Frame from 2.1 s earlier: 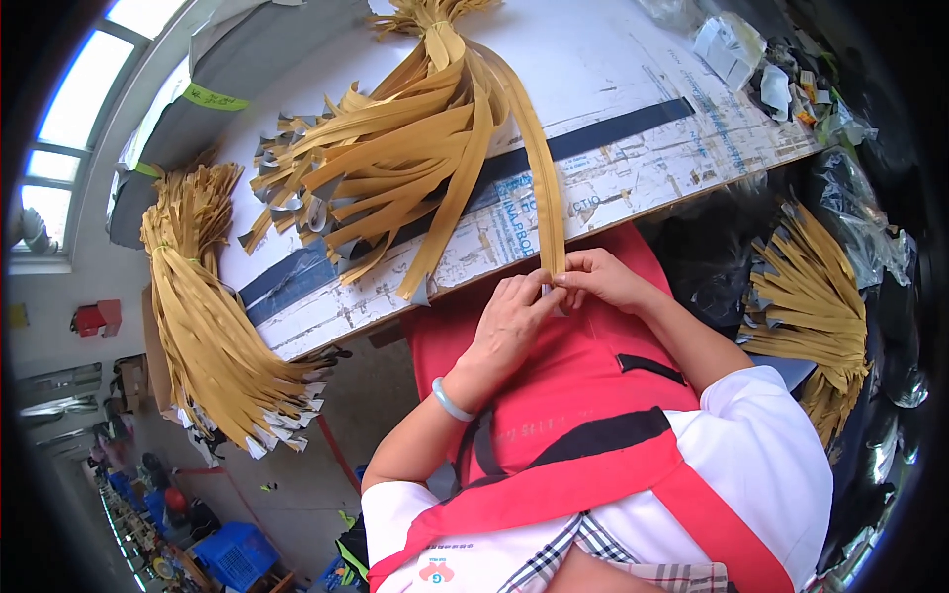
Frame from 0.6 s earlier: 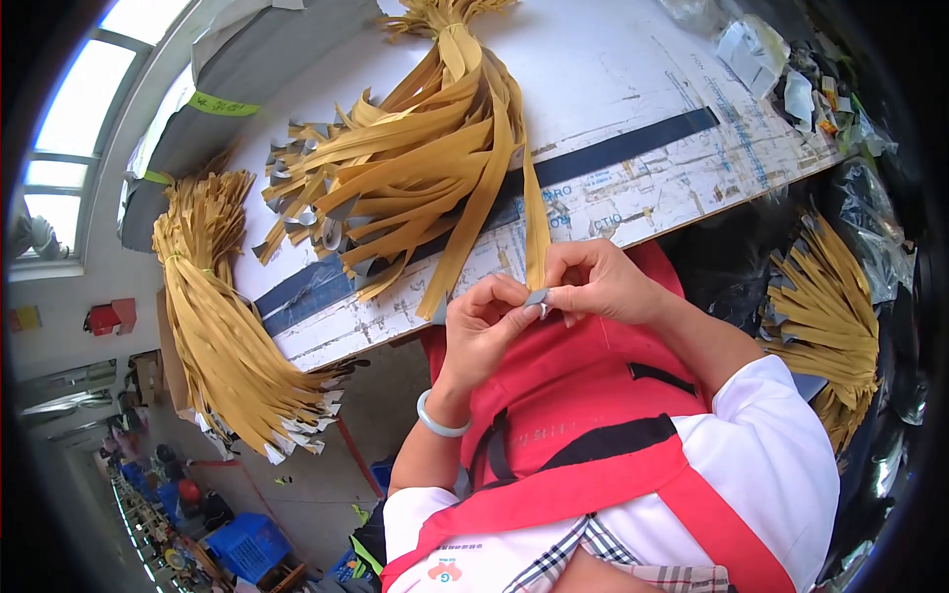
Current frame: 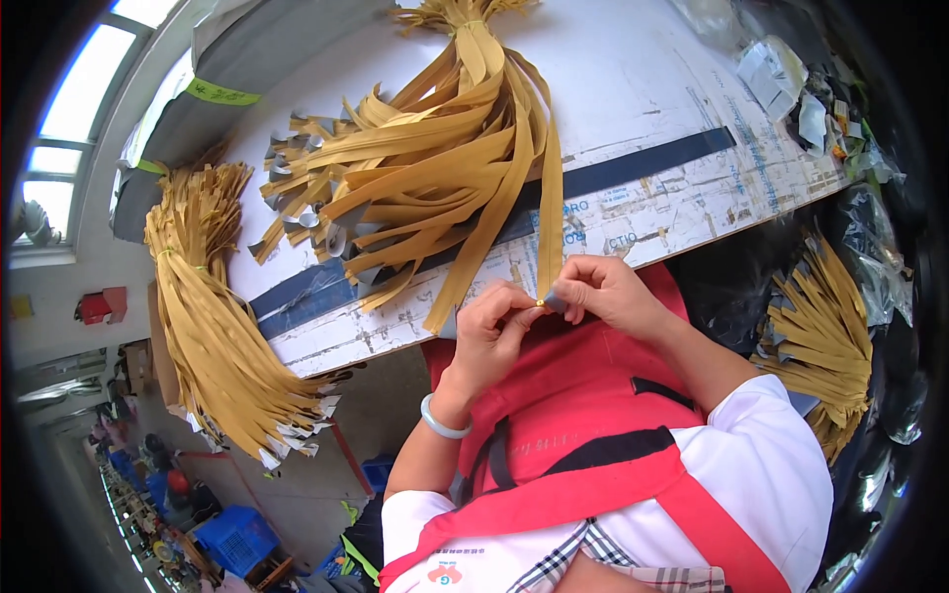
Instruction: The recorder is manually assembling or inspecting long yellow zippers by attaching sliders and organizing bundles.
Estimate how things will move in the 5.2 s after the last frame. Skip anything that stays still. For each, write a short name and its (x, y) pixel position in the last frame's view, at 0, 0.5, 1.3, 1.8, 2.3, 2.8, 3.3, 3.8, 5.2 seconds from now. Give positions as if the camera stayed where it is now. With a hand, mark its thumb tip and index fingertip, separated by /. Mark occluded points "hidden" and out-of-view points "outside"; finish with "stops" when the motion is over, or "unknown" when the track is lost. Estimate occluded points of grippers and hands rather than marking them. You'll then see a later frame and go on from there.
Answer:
tied bundle of yellow zippers with grey end tabs: (437, 156) (437, 156) (457, 151) hidden (902, 300) (835, 344) (833, 361) (837, 344) (837, 344)
tied bundle of yellow zippers with white end tabs: (205, 329) (205, 329) (205, 329) (205, 329) (205, 329) (205, 329) (205, 329) (205, 329) (134, 482)
left hand: (534, 312)/(532, 310) (429, 311)/(430, 313) (375, 295)/(372, 293) (364, 291)/(363, 287) (373, 283)/(366, 281) (347, 277)/(343, 272) (394, 280)/(393, 276) (279, 284)/(265, 277) (84, 513)/(65, 460)
right hand: (558, 283)/(561, 295) (535, 233)/(540, 240) (508, 22)/(511, 10) unknown

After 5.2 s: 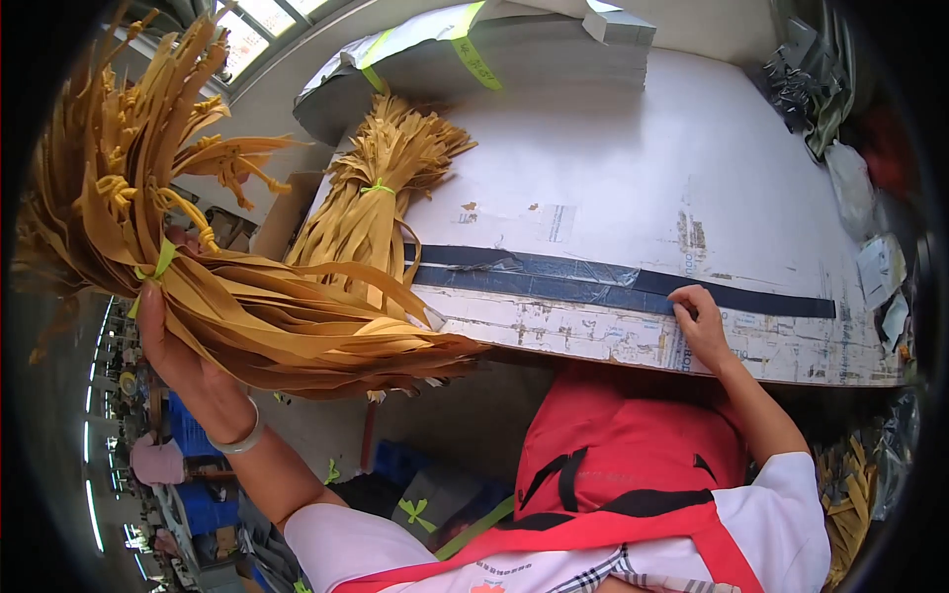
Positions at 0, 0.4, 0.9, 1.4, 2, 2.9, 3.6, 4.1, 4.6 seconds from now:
tied bundle of yellow zippers with white end tabs: (252, 308) (293, 371) (807, 223) (726, 199) (711, 238) stops
right hand: (677, 307)/(674, 298) (654, 325)/(626, 284) (742, 317)/(735, 304) (747, 322)/(744, 319) (750, 320)/(744, 322) (688, 380)/(690, 363) (701, 358)/(700, 351) (704, 358)/(705, 348) (693, 317)/(702, 311)

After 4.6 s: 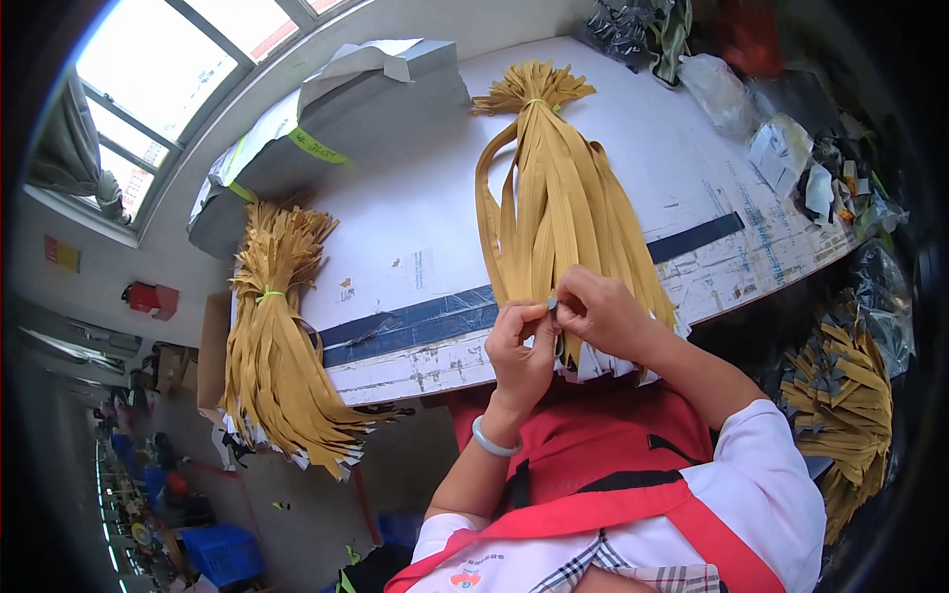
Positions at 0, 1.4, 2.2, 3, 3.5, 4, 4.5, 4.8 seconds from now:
left hand: (548, 315)/(548, 311) (531, 344)/(537, 327) (551, 338)/(547, 329) (556, 328)/(553, 312) (549, 333)/(543, 327) (541, 334)/(537, 330) (543, 321)/(539, 313) (543, 331)/(540, 324)
right hand: (562, 307)/(568, 298) (565, 335)/(563, 330) (567, 343)/(568, 327) (568, 315)/(571, 314) (555, 332)/(564, 325) (554, 332)/(558, 325) (557, 303)/(558, 300) (562, 311)/(561, 312)

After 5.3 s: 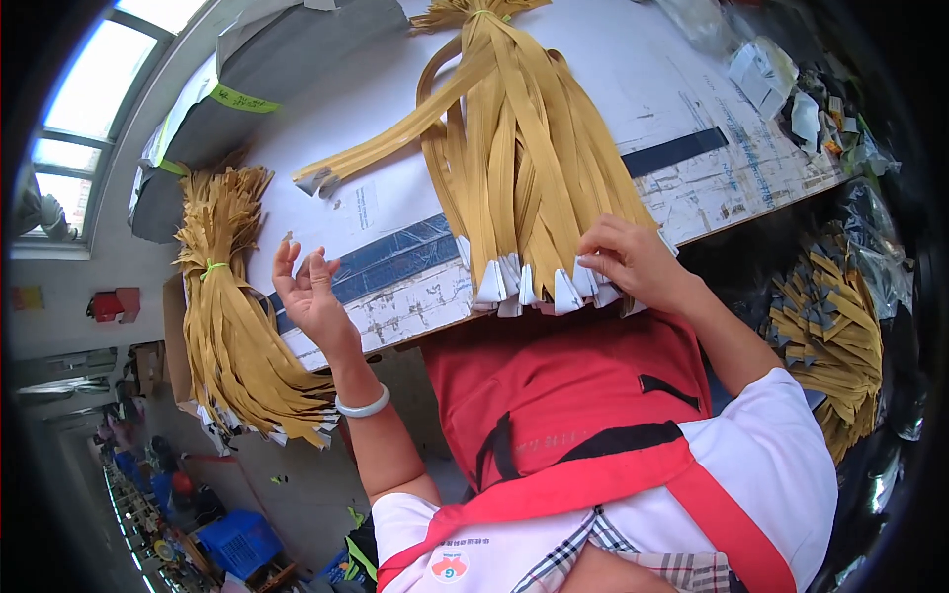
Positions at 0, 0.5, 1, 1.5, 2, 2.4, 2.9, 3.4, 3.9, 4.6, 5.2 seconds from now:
left hand: (318, 255)/(310, 244) (533, 283)/(534, 270) (549, 280)/(542, 256) (543, 274)/(535, 259) (535, 276)/(529, 268) (515, 248)/(510, 231) (544, 267)/(532, 254) (523, 253)/(512, 249) (513, 268)/(506, 269) (479, 277)/(477, 270) (543, 280)/(529, 258)
right hand: (586, 258)/(586, 251) (603, 271)/(600, 260) (567, 263)/(573, 255) (553, 257)/(558, 254) (550, 274)/(558, 266) (551, 241)/(561, 237) (549, 251)/(557, 249) (539, 253)/(540, 249) (571, 244)/(579, 254) (508, 239)/(520, 228) (541, 225)/(543, 232)

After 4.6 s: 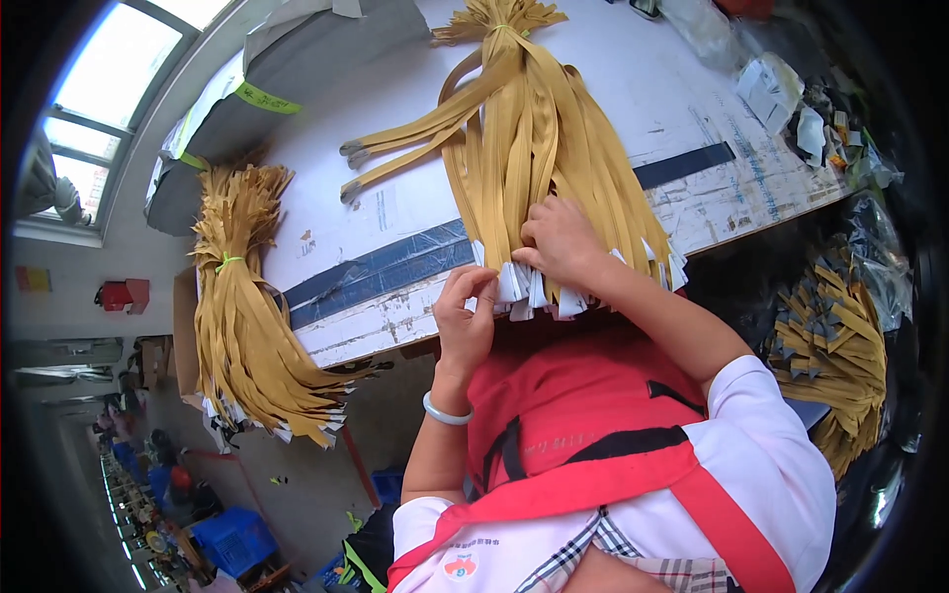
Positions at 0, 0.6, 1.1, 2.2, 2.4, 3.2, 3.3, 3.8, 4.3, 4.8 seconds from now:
left hand: (493, 280)/(491, 273) (555, 284)/(542, 262) (547, 283)/(540, 276) (535, 268)/(526, 254) (520, 252)/(511, 247) (535, 272)/(538, 273) (530, 274)/(532, 274) (390, 268)/(390, 261) (496, 299)/(494, 283) (512, 287)/(504, 280)
right hand: (521, 245)/(534, 235) (554, 232)/(556, 238) (550, 244)/(549, 236) (538, 257)/(548, 256) (530, 253)/(541, 253) (559, 255)/(569, 257) (566, 250)/(579, 253) (559, 265)/(569, 265) (520, 298)/(523, 288) (523, 281)/(522, 271)

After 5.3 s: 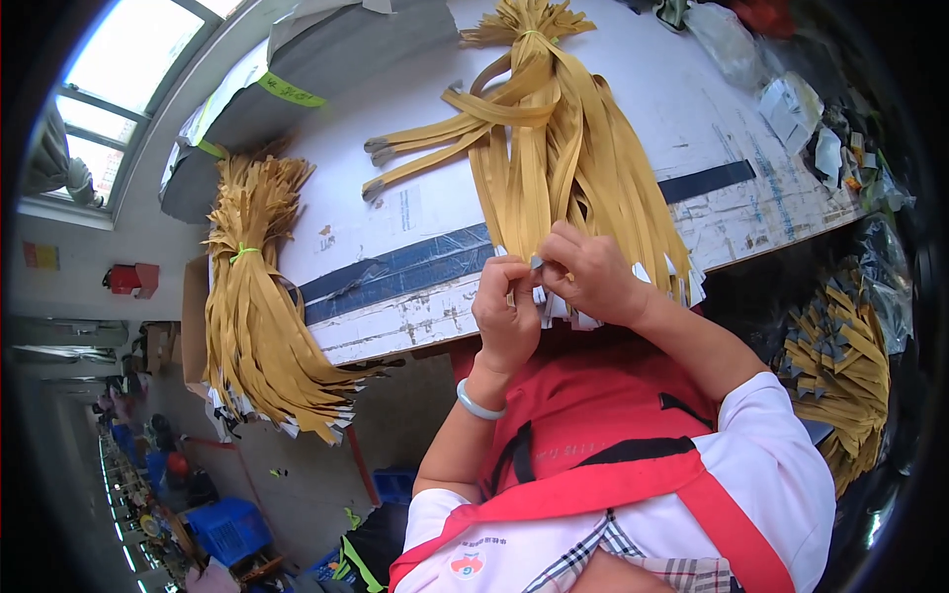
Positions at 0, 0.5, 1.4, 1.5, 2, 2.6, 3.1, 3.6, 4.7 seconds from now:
left hand: (531, 270)/(526, 271) (533, 277)/(531, 275) (505, 304)/(504, 296) (514, 305)/(512, 294) (526, 287)/(518, 284) (521, 284)/(509, 268) (518, 273)/(512, 266) (532, 289)/(519, 294) (509, 292)/(509, 282)
right hand: (542, 271)/(547, 260) (559, 253)/(561, 259) (545, 294)/(539, 287) (546, 293)/(540, 287) (533, 289)/(534, 275) (526, 277)/(528, 272) (528, 265)/(531, 262) (543, 271)/(549, 272) (541, 292)/(539, 288)

